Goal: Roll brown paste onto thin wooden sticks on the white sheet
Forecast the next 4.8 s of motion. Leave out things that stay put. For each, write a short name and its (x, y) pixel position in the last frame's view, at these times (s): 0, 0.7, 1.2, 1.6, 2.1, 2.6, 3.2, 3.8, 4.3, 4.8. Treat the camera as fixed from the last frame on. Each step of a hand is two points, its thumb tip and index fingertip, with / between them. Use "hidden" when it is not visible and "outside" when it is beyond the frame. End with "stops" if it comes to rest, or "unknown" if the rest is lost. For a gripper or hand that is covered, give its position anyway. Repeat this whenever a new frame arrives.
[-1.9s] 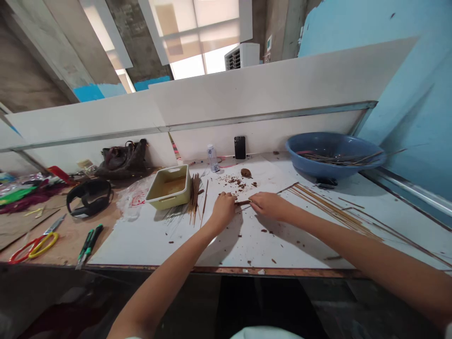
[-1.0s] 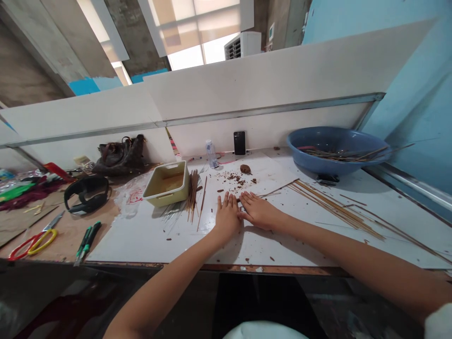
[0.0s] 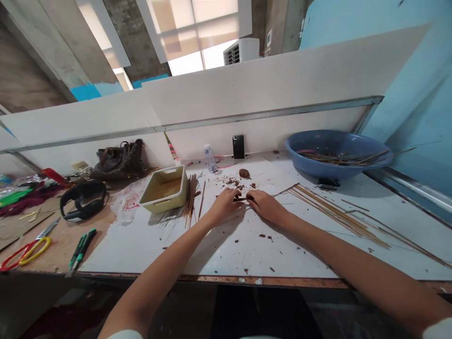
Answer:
left hand: (240, 203)/(241, 198) (245, 207)/(246, 203) (245, 206)/(244, 209) (246, 206)/(247, 204) (244, 206)/(246, 206) (243, 205)/(244, 207) (243, 205)/(246, 203) (243, 204)/(246, 203) (242, 205)/(244, 209) (243, 204)/(245, 203)

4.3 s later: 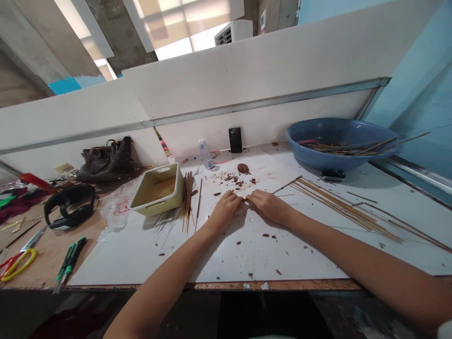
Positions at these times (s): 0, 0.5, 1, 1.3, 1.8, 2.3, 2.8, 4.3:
thin stick coated with brown paste: (244, 199) (243, 196) (243, 197) (243, 197) (246, 191) (246, 201) (244, 201) (252, 184)
left hand: (243, 204)/(244, 207) (243, 202)/(245, 201) (243, 202)/(245, 204) (243, 201)/(243, 205) (238, 201)/(239, 191) (217, 189)/(218, 179) (217, 191)/(220, 182) (219, 191)/(223, 184)
right hand: (251, 203)/(247, 205) (250, 202)/(241, 198) (250, 202)/(245, 203) (249, 201)/(246, 202) (258, 193)/(252, 194) (255, 198)/(252, 201) (251, 198)/(251, 200) (258, 185)/(258, 190)

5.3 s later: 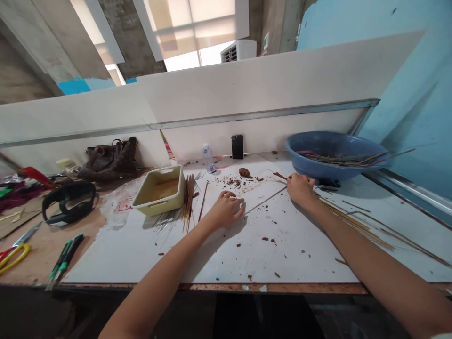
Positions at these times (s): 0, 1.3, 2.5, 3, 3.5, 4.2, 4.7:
thin stick coated with brown paste: (281, 176) (245, 206) (246, 207) (249, 205) stops
right hand: (289, 179)/(288, 181) (249, 206)/(246, 204) (247, 207)/(246, 211) (251, 206)/(250, 209) (254, 205)/(252, 208) (257, 203)/(256, 207) (258, 204)/(258, 206)

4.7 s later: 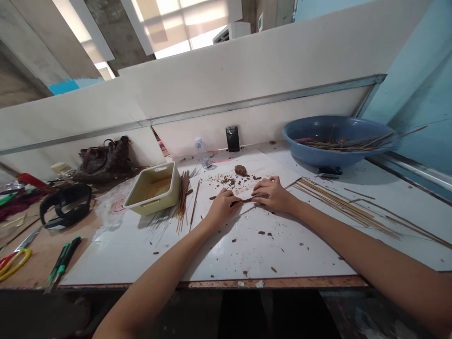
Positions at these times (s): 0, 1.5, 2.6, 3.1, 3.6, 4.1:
thin stick coated with brown paste: (246, 201) (244, 197) (243, 197) (245, 196) (243, 196) (253, 185)
left hand: (242, 201)/(244, 203) (239, 202)/(239, 193) (239, 202)/(239, 202) (239, 200)/(239, 201) (242, 200)/(241, 202) (223, 190)/(224, 187)
right hand: (253, 198)/(253, 200) (256, 193)/(255, 197) (253, 197)/(251, 197) (250, 199)/(246, 192) (250, 198)/(249, 201) (260, 187)/(256, 188)

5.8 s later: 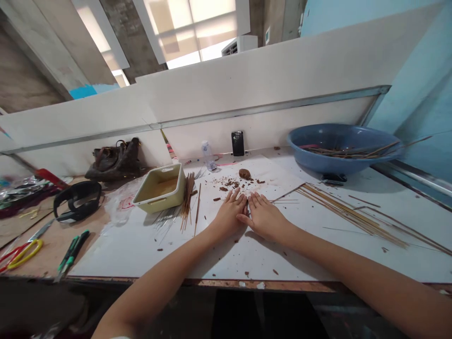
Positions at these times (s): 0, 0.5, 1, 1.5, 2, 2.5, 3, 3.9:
left hand: (244, 209)/(249, 198) (247, 205)/(249, 191) (245, 211)/(247, 193) (246, 211)/(247, 195) (246, 209)/(246, 192) (245, 207)/(244, 195) (245, 202)/(246, 199) (246, 199)/(250, 202)
right hand: (239, 215)/(246, 196) (243, 209)/(244, 191) (241, 209)/(244, 191) (242, 210)/(245, 193) (243, 209)/(246, 194) (247, 211)/(244, 196) (256, 200)/(253, 199) (256, 198)/(252, 200)

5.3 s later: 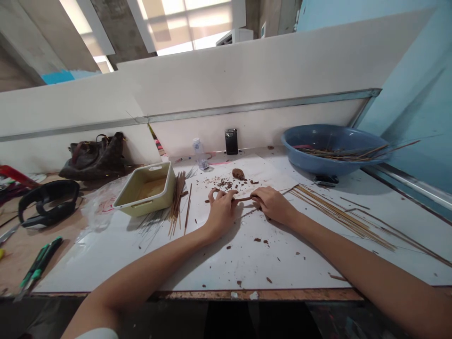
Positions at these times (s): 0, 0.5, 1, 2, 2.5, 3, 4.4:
left hand: (235, 200)/(238, 196) (238, 200)/(240, 203) (237, 202)/(240, 202) (239, 204)/(242, 205) (235, 204)/(242, 199) (235, 203)/(239, 203) (243, 218)/(242, 201)
right hand: (255, 197)/(250, 199) (258, 195)/(253, 198) (258, 195)/(254, 198) (251, 202)/(249, 204) (250, 203)/(246, 201) (251, 201)/(247, 201) (239, 222)/(240, 201)

